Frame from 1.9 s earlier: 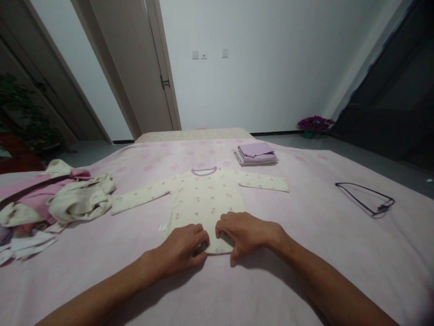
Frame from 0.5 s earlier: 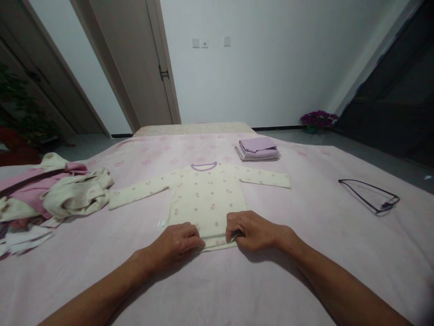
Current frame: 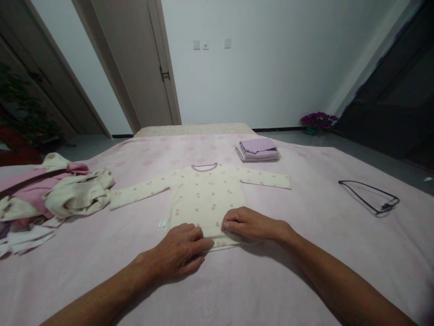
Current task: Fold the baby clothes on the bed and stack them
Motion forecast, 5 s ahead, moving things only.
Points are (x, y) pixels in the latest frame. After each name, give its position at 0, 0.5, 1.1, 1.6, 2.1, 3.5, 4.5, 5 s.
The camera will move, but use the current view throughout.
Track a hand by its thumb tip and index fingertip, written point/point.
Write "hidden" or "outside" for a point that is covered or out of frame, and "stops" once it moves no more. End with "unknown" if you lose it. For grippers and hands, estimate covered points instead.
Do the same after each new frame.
left hand: (201, 255)/(211, 249) (202, 255)/(214, 250) (201, 255)/(214, 252) (201, 255)/(212, 252) (200, 256)/(212, 251) (190, 212)/(191, 226) (194, 177)/(188, 169) (123, 187)/(129, 183)
right hand: (226, 228)/(226, 236) (215, 214)/(209, 202) (212, 196)/(209, 189) (208, 170)/(208, 169) (208, 163)/(208, 163) (230, 209)/(225, 199) (218, 173)/(226, 164) (213, 180)/(219, 170)

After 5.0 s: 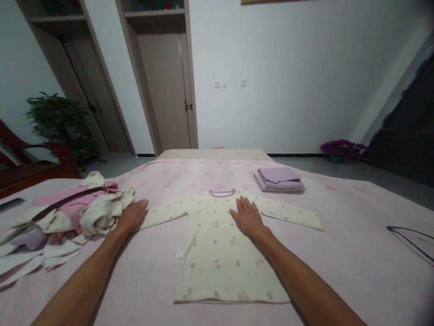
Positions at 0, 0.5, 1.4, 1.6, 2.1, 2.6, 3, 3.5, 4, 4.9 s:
left hand: (145, 209)/(150, 205) (182, 204)/(181, 200) (199, 212)/(197, 202) (199, 213)/(197, 203) (199, 213)/(197, 203) (211, 232)/(208, 218) (192, 232)/(197, 222) (186, 230)/(195, 221) stops

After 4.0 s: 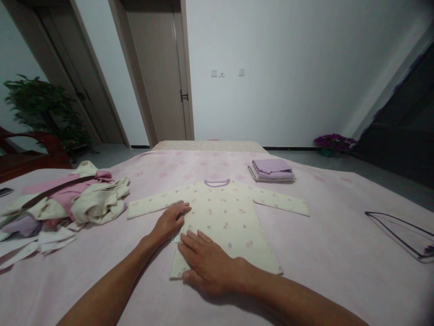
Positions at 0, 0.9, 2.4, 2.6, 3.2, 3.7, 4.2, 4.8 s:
cream patterned baby shirt with purple collar: (218, 220) (218, 220) (219, 222) (219, 220) (220, 212) stops
left hand: (180, 217)/(190, 209) (181, 218)/(189, 210) (187, 185)/(185, 186) (190, 185)/(186, 189) (206, 185)/(204, 180) (222, 219)/(221, 204) (224, 230)/(228, 212) (224, 230)/(228, 212)
right hand: (183, 278)/(176, 249) (205, 242)/(195, 228) (242, 182)/(244, 183) (241, 182)/(243, 184) (230, 185)/(231, 177) (270, 187)/(270, 187) (280, 188)/(284, 190) (229, 186)/(230, 179)

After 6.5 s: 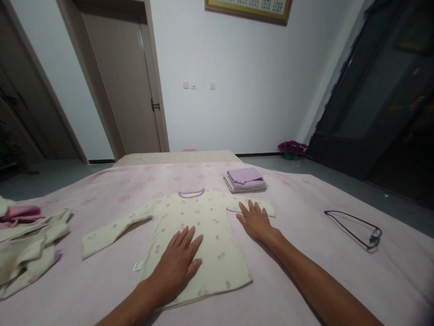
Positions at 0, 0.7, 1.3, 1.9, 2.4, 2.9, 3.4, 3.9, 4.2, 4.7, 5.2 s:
right hand: (240, 215)/(242, 204) (256, 209)/(264, 202) (216, 212)/(214, 203) (201, 225)/(201, 213) unknown

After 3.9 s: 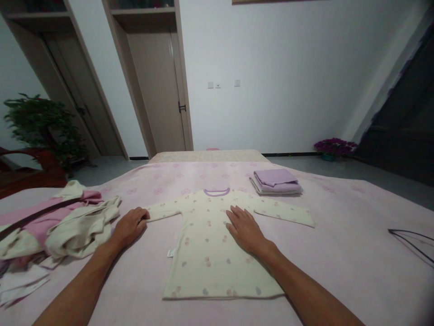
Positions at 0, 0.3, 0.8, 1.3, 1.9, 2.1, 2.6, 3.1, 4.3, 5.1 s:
cream patterned baby shirt with purple collar: (217, 234) (217, 234) (217, 233) (217, 233) (217, 233) (217, 233) (217, 233) (217, 233) (219, 233) (227, 236)
left hand: (145, 220)/(148, 220) (152, 217)/(151, 220) (170, 206)/(173, 207) (172, 204)/(173, 201) (200, 213)/(199, 203) (207, 236)/(207, 219) (200, 266)/(205, 240) (157, 229)/(164, 220) (193, 224)/(191, 206) (178, 262)/(179, 263)

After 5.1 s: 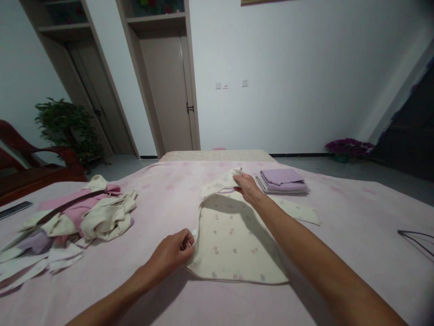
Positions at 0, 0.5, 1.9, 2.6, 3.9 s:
left hand: (190, 247)/(191, 248) (218, 236)/(217, 249) (209, 194)/(209, 195) (210, 191)/(210, 194) (202, 213)/(204, 204)
right hand: (233, 178)/(232, 175) (237, 181)/(237, 180) (219, 244)/(220, 247) (214, 254)/(215, 254) (221, 267)/(220, 269)

